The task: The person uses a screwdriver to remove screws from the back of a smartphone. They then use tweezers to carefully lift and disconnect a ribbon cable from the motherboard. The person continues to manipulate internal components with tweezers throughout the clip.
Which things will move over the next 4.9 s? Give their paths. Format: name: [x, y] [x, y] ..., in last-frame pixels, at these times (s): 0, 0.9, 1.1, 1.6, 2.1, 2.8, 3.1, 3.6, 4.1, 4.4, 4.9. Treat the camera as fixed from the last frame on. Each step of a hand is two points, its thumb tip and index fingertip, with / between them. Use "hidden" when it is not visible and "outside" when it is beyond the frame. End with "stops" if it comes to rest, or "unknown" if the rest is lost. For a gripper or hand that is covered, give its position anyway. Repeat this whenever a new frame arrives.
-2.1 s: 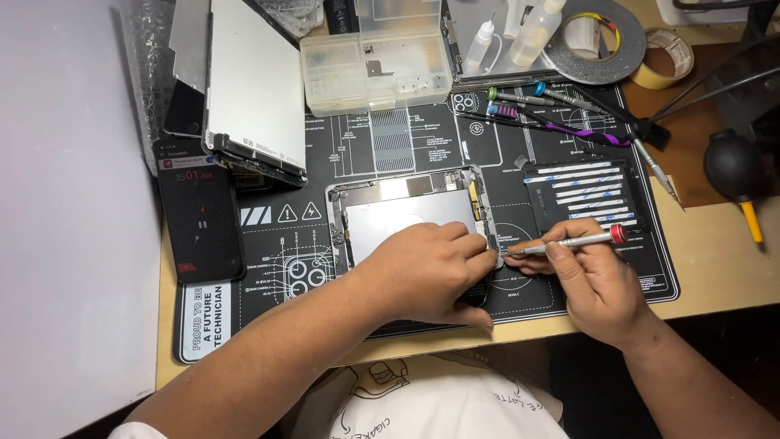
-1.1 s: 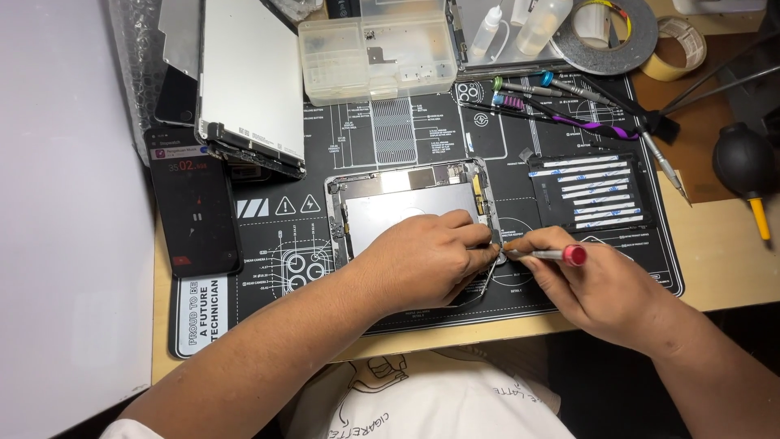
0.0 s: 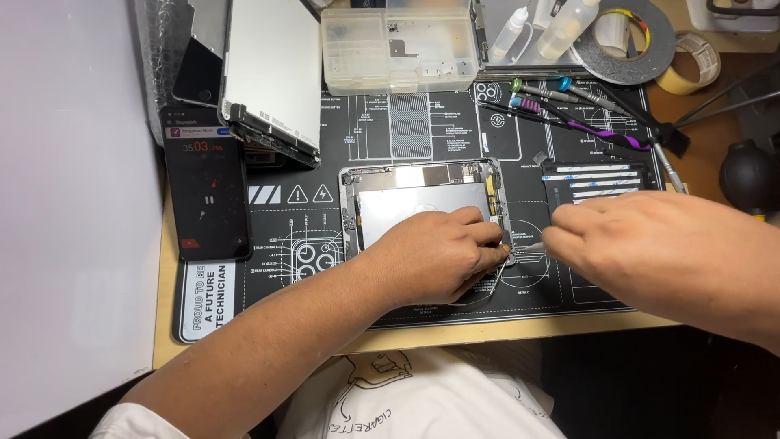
right hand: [606, 256]/[597, 263] [552, 265]/[584, 258] [551, 257]/[581, 259] [586, 265]/[585, 268] [609, 264]/[585, 268] [602, 270]/[579, 278] [606, 266]/[585, 275] [590, 258]/[578, 265] [590, 258]/[569, 262] [537, 261]/[575, 260] [566, 249]/[583, 256]

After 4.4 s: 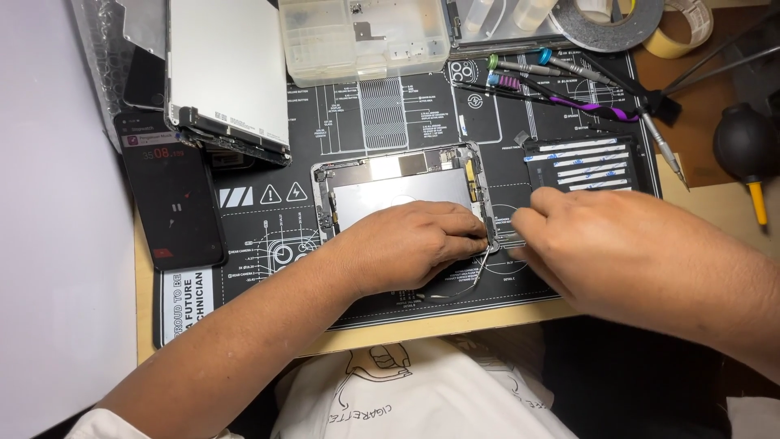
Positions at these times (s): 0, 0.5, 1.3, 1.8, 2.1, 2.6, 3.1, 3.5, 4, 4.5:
silver screwdriver with red cap: [517, 243] [517, 234] [543, 232] [547, 229] [537, 215] [552, 120] [535, 118] [526, 90] stops
left hand: [465, 257]/[490, 247] [466, 256]/[487, 246] [469, 255]/[490, 245] [481, 246]/[492, 207] [479, 224]/[460, 224] [399, 102]/[401, 104] [412, 107]/[422, 94] [477, 170]/[474, 169] [463, 163]/[466, 168] [454, 159]/[467, 164]
right hand: [518, 253]/[557, 249] [549, 237]/[567, 243] [545, 240]/[588, 249] [552, 241]/[589, 247] [545, 226]/[549, 217] [578, 114]/[565, 113] [550, 123]/[544, 112] [518, 173]/[515, 160] [456, 215]/[478, 176] [443, 226]/[479, 176]

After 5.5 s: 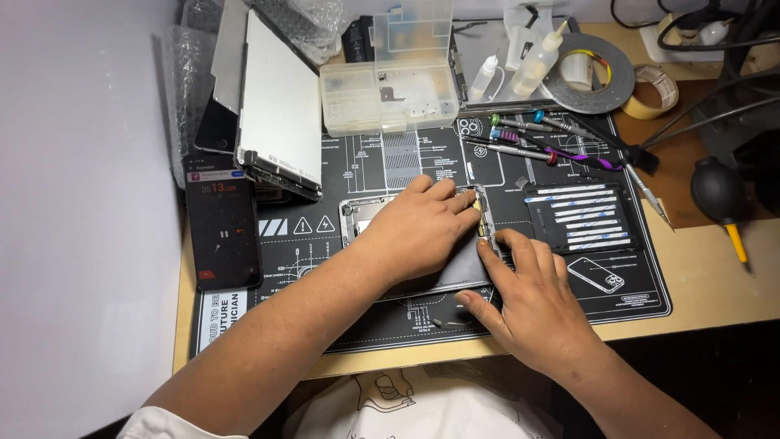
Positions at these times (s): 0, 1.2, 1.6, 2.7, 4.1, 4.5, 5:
left hand: [454, 227]/[465, 222] [456, 239]/[489, 226] [469, 240]/[476, 231] [445, 286]/[441, 284] [472, 192]/[467, 195] [471, 190]/[469, 191] [467, 192]/[471, 189]
right hand: [462, 297]/[481, 246] [476, 311]/[499, 247] [482, 299]/[494, 246] [514, 301]/[509, 263] [501, 295]/[498, 264] [488, 293]/[496, 256] [470, 262]/[485, 225]

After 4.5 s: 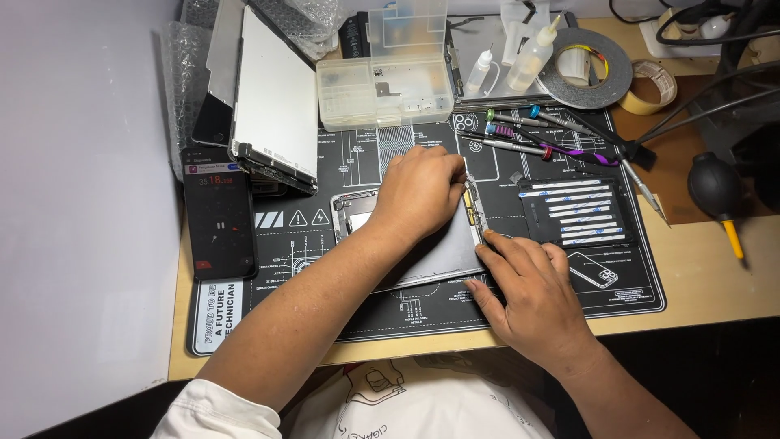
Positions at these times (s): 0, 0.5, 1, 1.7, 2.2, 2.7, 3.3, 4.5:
left hand: [458, 182]/[456, 183] [453, 184]/[457, 181] [446, 186]/[449, 183] [452, 205]/[450, 207] [444, 196]/[441, 199] [421, 183]/[431, 176] [482, 205]/[489, 196] [480, 190]/[482, 185]
right hand: [471, 284]/[479, 248] [454, 254]/[470, 217] [474, 240]/[471, 211] [488, 242]/[470, 238] [479, 241]/[464, 255] [481, 240]/[476, 239] [485, 236]/[482, 242] [486, 255]/[489, 229]

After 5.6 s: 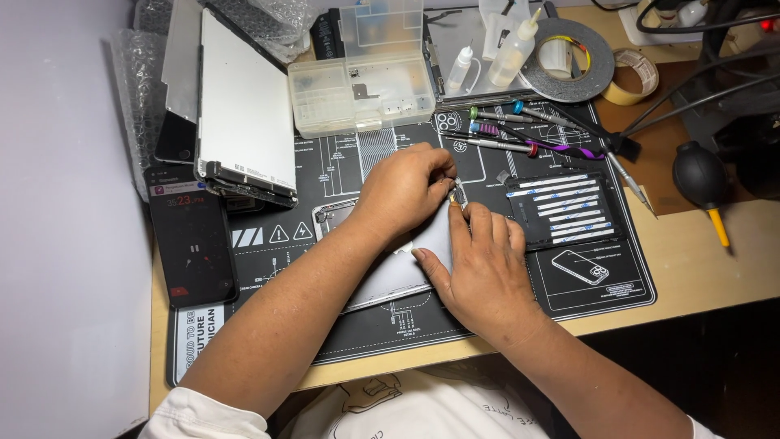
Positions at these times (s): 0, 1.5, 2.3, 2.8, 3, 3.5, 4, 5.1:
opened silver tablet housing: [399, 246] [399, 246] [399, 246] [399, 246] [399, 246] [398, 263] [393, 269] [425, 259]
left hand: [447, 183]/[450, 179] [432, 219]/[440, 205] [456, 256]/[464, 251] [452, 263]/[468, 254] [457, 280]/[467, 250] [437, 307]/[440, 318] [372, 315]/[366, 303] [424, 333]/[429, 282]
right hand: [419, 249]/[457, 211] [451, 255]/[457, 210] [462, 302]/[474, 267] [449, 304]/[472, 266] [454, 306]/[477, 258] [471, 317]/[475, 273] [576, 249]/[572, 219] [459, 286]/[435, 275]

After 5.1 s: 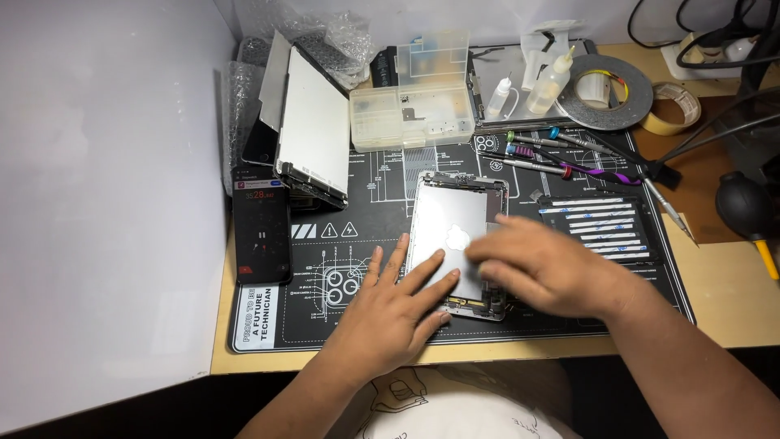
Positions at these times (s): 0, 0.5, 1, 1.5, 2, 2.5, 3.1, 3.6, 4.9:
left hand: [451, 315]/[459, 271] [452, 191]/[460, 167] [457, 191]/[456, 184] [454, 187]/[456, 180] [452, 186]/[456, 176] [454, 185]/[456, 177] [454, 181]/[456, 177] [459, 181]/[464, 169] [461, 180]/[463, 178]
right hand: [485, 271]/[464, 262] [504, 210]/[494, 198] [504, 189]/[487, 184] [498, 201]/[480, 195] [496, 200]/[483, 193] [499, 196]/[482, 191] stops

